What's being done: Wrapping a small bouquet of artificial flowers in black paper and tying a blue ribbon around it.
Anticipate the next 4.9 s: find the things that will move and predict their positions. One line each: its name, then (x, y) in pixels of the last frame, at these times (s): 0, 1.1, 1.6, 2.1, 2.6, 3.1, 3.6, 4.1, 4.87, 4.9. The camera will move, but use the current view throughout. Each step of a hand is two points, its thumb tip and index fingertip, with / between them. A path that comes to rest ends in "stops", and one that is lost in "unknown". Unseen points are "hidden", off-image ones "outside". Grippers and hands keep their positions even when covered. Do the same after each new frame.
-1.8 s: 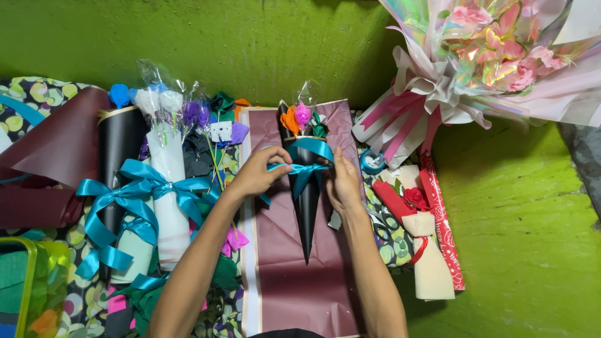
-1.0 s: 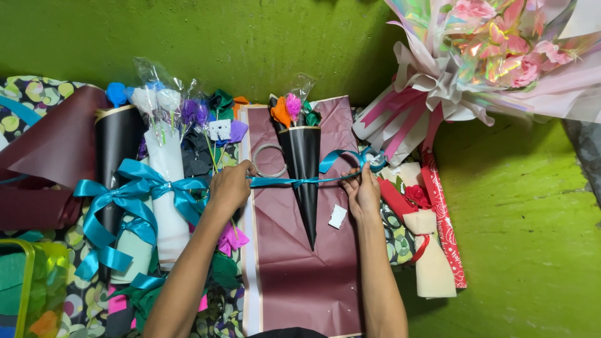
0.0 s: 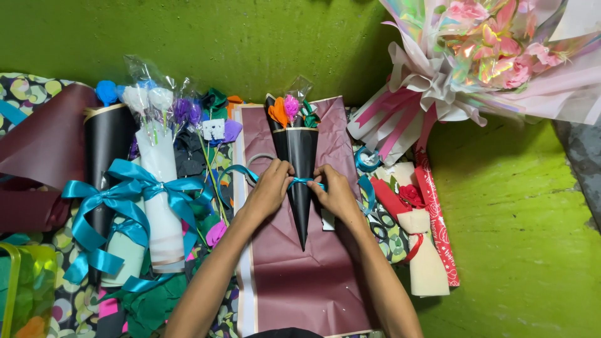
small bouquet in black paper cone: (298, 163) (306, 155) (309, 160) (315, 168) (307, 176) (291, 188) (291, 190) (293, 190) stops
blue satin ribbon: (299, 180) (297, 181) (301, 175) (306, 177) (301, 179) (287, 194) (290, 199) stops
left hand: (292, 178)/(292, 173) (314, 209)/(293, 189) (315, 221)/(295, 197) (290, 168)/(299, 169) (288, 169)/(289, 175) (286, 184)/(278, 184) (281, 190)/(272, 190) (286, 190)/(277, 191) stops
right hand: (309, 185)/(314, 174) (280, 189)/(310, 165) (286, 180)/(316, 157) (293, 176)/(319, 163) (291, 177)/(313, 173) (301, 199)/(314, 204) (305, 205)/(318, 206) (296, 203)/(308, 206) (298, 198)/(298, 201) (298, 198)/(298, 200)

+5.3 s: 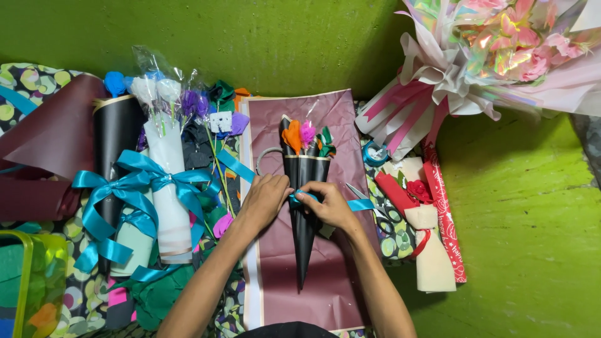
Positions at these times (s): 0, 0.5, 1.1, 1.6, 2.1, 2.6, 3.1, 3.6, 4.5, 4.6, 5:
blue satin ribbon: (295, 198) (296, 194) (298, 193) (297, 185) (292, 190) (299, 191) (300, 193) (295, 198) (300, 194) stops
left hand: (293, 189)/(286, 189) (293, 189)/(286, 197) (292, 180)/(293, 173) (291, 179)/(291, 169) (288, 179)/(290, 184) (294, 189)/(293, 192) stops
right hand: (298, 196)/(295, 200) (301, 188)/(295, 184) (306, 189)/(293, 182) (296, 190)/(293, 182) (299, 187)/(294, 184) (303, 182)/(298, 178) (297, 199)/(296, 180) (299, 200)/(298, 199) (303, 199)/(303, 195) (303, 201)/(302, 198) (306, 200)/(310, 202)

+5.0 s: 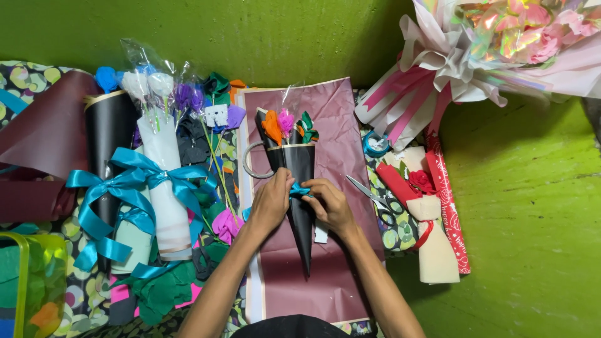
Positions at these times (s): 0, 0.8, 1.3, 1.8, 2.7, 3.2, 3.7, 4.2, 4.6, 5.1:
blue satin ribbon: (298, 190) (297, 193) (301, 193) (306, 193) (308, 192) (304, 195) (304, 199) (300, 200) (298, 204) (298, 205)
left hand: (292, 179)/(289, 182) (272, 171)/(277, 167) (293, 182)/(290, 182) (309, 203)/(304, 192) (305, 180)/(298, 170) (283, 191)/(281, 188) (286, 202)/(284, 196) (283, 199)/(278, 196) (275, 195)/(272, 188) (277, 194)/(275, 185)
right hand: (302, 194)/(307, 195) (314, 203)/(318, 198) (320, 205)/(319, 199) (319, 194)/(330, 182) (315, 184)/(321, 180) (326, 186)/(329, 182) (330, 185)/(324, 179) (322, 186)/(318, 183) (320, 194)/(317, 197) (317, 204)/(319, 207)

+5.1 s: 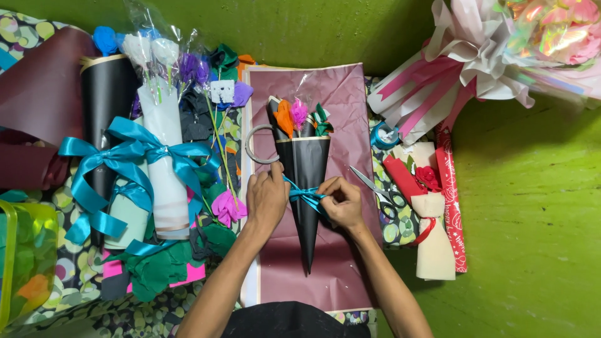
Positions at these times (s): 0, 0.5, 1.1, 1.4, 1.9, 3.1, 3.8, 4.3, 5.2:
blue satin ribbon: (303, 193) (303, 193) (304, 189) (304, 190) (304, 187) (301, 185) (302, 186) (302, 184) (317, 189)
left hand: (282, 180)/(280, 171) (282, 178)/(280, 170) (280, 171)/(284, 170) (280, 174)/(279, 167) (276, 173)/(275, 165) (292, 200)/(290, 200) (282, 206)/(285, 207) (293, 216)/(286, 198) (312, 192)/(313, 186)
right hand: (323, 194)/(326, 197) (317, 192)/(320, 199) (321, 197)/(327, 203) (324, 197)/(324, 194) (325, 198)/(325, 194) (306, 186)/(307, 181) (305, 188)/(308, 183) (306, 186)/(306, 173) (321, 189)/(319, 181)

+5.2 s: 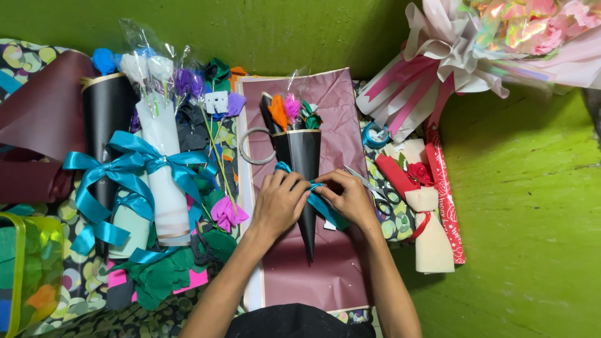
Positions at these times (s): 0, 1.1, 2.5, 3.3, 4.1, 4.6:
blue satin ribbon: (312, 188) (303, 180) (284, 173) stops
roll of white tape: (257, 146) (257, 146) (306, 165) (303, 178) (303, 179) (304, 189)
left hand: (308, 192)/(308, 186) (285, 193)/(286, 186) (302, 194)/(302, 187) (292, 205)/(299, 182) (307, 197)/(317, 196) (300, 207)/(319, 205)
right hand: (316, 188)/(314, 180) (386, 148)/(379, 141) (313, 186)/(306, 162) (300, 211)/(299, 205) (307, 208)/(301, 201) (304, 212)/(303, 210)

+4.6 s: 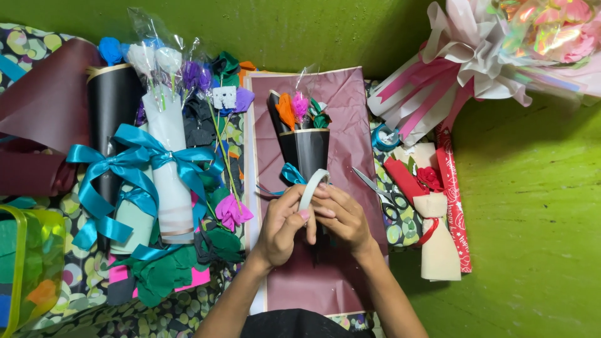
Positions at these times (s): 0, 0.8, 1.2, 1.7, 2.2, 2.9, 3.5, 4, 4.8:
roll of white tape: (314, 192) (319, 186) (318, 188) (321, 189) (309, 196) (319, 205) (317, 208) (318, 211) (323, 213)
left hand: (311, 214)/(329, 211) (325, 216)/(326, 212) (323, 219)/(320, 215) (332, 221)/(330, 209) (276, 180)/(293, 159) (316, 196)/(323, 203) (302, 179)/(305, 200) (304, 180)/(316, 194) (311, 183)/(315, 205)
right hand: (311, 216)/(310, 214) (334, 199)/(321, 201) (333, 202)/(316, 198) (330, 214)/(312, 188) (320, 222)/(315, 225) (330, 217)/(315, 227) (328, 222)/(319, 234) (332, 228)/(321, 238) (335, 224)/(320, 237)

